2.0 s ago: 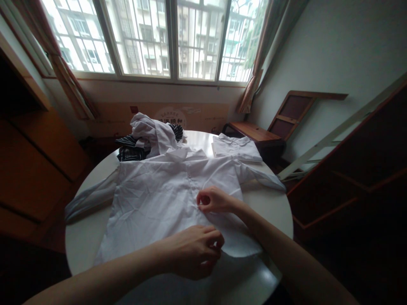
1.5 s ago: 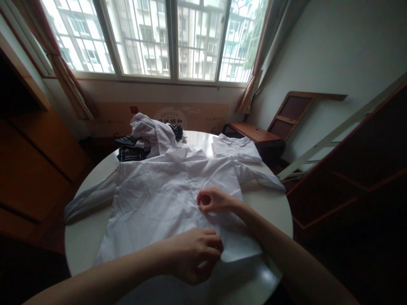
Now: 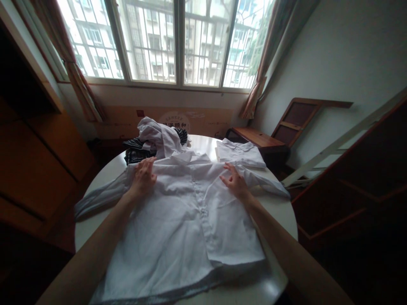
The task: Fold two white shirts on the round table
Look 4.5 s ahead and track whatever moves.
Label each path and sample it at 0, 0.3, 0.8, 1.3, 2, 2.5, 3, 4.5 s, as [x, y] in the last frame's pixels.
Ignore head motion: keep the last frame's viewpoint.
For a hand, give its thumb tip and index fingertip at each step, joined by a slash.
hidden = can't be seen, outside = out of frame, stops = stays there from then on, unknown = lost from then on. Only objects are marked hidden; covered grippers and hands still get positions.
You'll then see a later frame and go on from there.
white long-sleeved button-up shirt: [184, 219] [186, 220] [187, 220] [190, 222] [191, 226] [192, 225] [191, 224] hidden
left hand: [153, 173]/[158, 159] [148, 175]/[153, 163] [153, 180]/[161, 178] [169, 204]/[176, 207] [182, 190]/[180, 189] [199, 218]/[206, 203] [200, 218]/[206, 202] unknown
right hand: [222, 176]/[224, 163] [228, 177]/[229, 161] [229, 180]/[224, 159] [229, 176]/[222, 169] [222, 202]/[231, 207] [197, 170]/[193, 171] [193, 165]/[190, 167] unknown

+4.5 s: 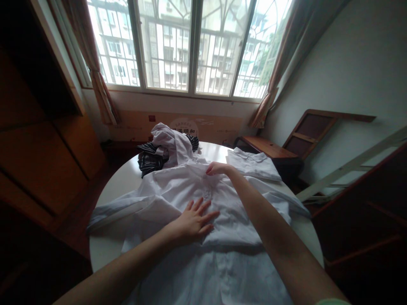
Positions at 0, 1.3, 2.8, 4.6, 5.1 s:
white long-sleeved button-up shirt: hidden [203, 237] [202, 237] hidden [232, 251]

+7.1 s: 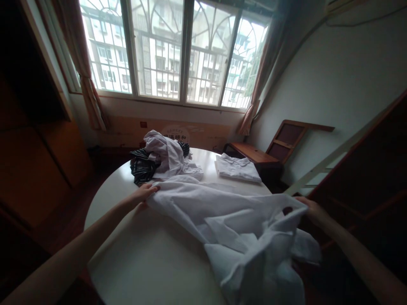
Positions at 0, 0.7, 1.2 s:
white long-sleeved button-up shirt: [242, 233] [232, 234] [237, 220]
left hand: [160, 188]/[158, 191] [159, 196]/[163, 190] [165, 207]/[170, 200]
right hand: [290, 202]/[290, 204] [223, 201]/[222, 203] [262, 167]/[261, 169]

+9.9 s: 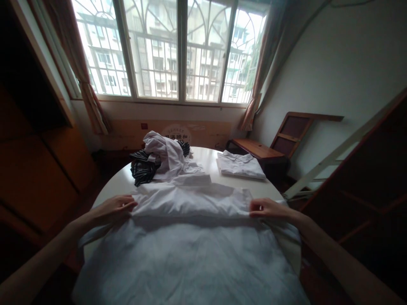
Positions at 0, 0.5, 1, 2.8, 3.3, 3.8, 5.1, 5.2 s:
white long-sleeved button-up shirt: [191, 246] [191, 245] [194, 239] [191, 241] [192, 240] stops
left hand: [135, 205]/[129, 210] [152, 188]/[146, 190] [146, 173]/[144, 175] unknown
right hand: [249, 207]/[255, 210] [235, 193]/[234, 192] [248, 175]/[249, 178] [230, 201]/[222, 195] [228, 201]/[221, 195] [228, 201]/[221, 195] [212, 191]/[212, 183] [220, 189]/[222, 182]

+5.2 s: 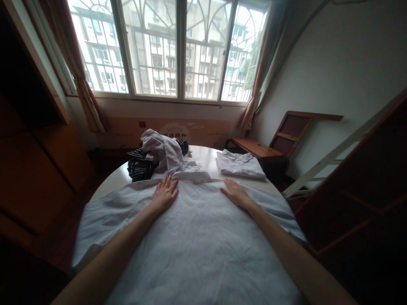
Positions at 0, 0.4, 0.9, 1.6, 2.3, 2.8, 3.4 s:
left hand: [177, 190]/[177, 181] [178, 191]/[179, 183] [167, 185]/[166, 176] [175, 181]/[172, 183] [171, 181]/[175, 182] stops
right hand: [220, 189]/[222, 181] [218, 190]/[216, 183] [208, 180]/[209, 176] [216, 173]/[214, 172] [213, 180]/[210, 177] stops

